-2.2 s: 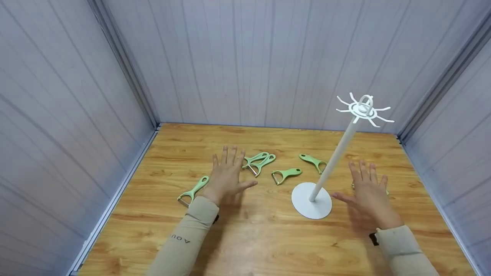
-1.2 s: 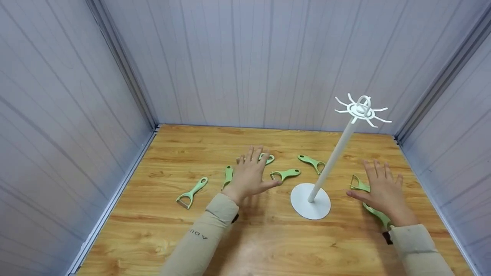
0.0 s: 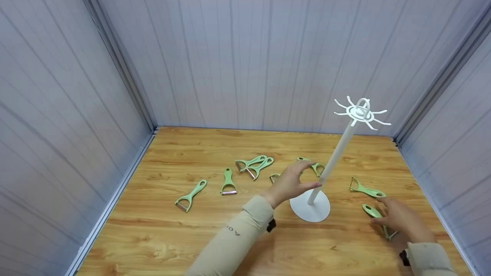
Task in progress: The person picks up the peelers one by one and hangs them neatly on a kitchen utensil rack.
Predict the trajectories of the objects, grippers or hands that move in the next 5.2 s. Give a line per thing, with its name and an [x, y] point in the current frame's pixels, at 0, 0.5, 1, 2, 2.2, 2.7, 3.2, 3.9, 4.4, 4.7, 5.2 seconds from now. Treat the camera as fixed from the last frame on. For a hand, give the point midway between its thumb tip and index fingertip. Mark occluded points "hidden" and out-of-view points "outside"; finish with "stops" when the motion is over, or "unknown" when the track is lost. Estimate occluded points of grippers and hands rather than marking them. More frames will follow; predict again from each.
green Y-shaped peeler: [376, 215] [376, 215] [376, 216] [371, 189] [370, 183] [372, 166] [379, 153] [394, 144] [396, 136] [389, 134] [373, 136]
left hand: [317, 172] [326, 169] stops
right hand: [369, 208] [372, 218] [373, 222] [372, 193] [371, 186] [371, 170] [375, 155] [390, 147] [391, 137] [383, 136] [367, 138]

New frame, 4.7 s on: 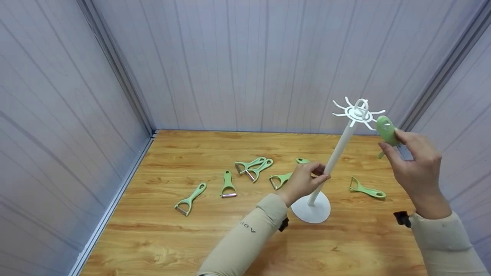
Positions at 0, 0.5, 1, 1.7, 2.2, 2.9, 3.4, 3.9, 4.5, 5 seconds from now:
green Y-shaped peeler: [387, 134] [372, 136] [359, 139] stops
right hand: [382, 136] [366, 139] [357, 144] [374, 146] [378, 154] [378, 165] [374, 174] [372, 181] [371, 186] [369, 185]

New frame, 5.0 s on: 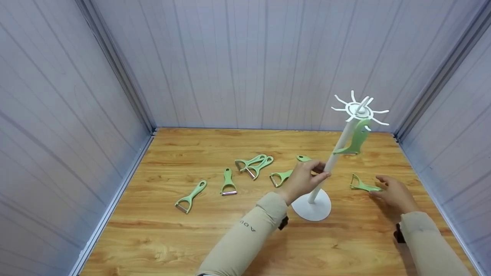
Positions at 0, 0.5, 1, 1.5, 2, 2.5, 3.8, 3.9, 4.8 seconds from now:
green Y-shaped peeler: [366, 186] [365, 186] [367, 186] [368, 187] [370, 184] [363, 181] [376, 154] [379, 152] [386, 140]
right hand: [370, 183] [368, 187] [370, 189] [369, 189] [369, 182] [360, 178] [374, 148] [376, 146] [383, 130]

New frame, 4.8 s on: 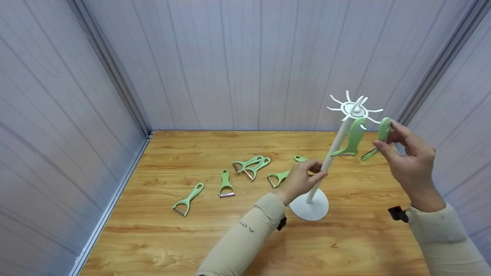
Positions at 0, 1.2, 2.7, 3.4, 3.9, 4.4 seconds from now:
green Y-shaped peeler: [381, 138] [366, 137] stops
left hand: [325, 169] [325, 169] [326, 169] [315, 163] [302, 160] [292, 160]
right hand: [378, 129] [369, 131] [359, 159] [339, 167] [330, 168] [321, 165]

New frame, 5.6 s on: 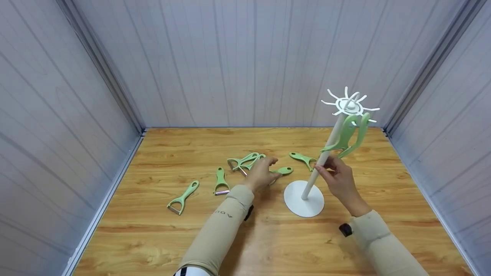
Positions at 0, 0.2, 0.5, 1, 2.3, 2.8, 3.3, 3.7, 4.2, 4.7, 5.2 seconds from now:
green Y-shaped peeler: [282, 172] [282, 172] [282, 172] [281, 171] [275, 169] [277, 160] [280, 155] [284, 148] [293, 144] [306, 131] [316, 125]
left hand: [277, 166] [277, 168] [278, 169] [274, 171] [271, 169] [276, 159] [279, 152] [281, 147] [290, 141] [302, 130] [313, 128]

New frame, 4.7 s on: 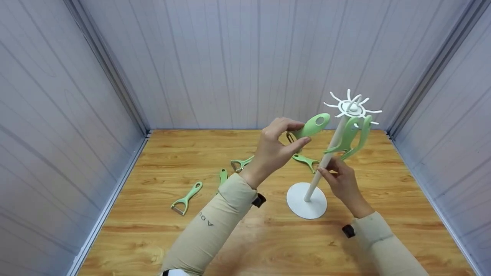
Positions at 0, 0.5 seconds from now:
green Y-shaped peeler: [308, 130] [318, 125]
left hand: [305, 132] [315, 130]

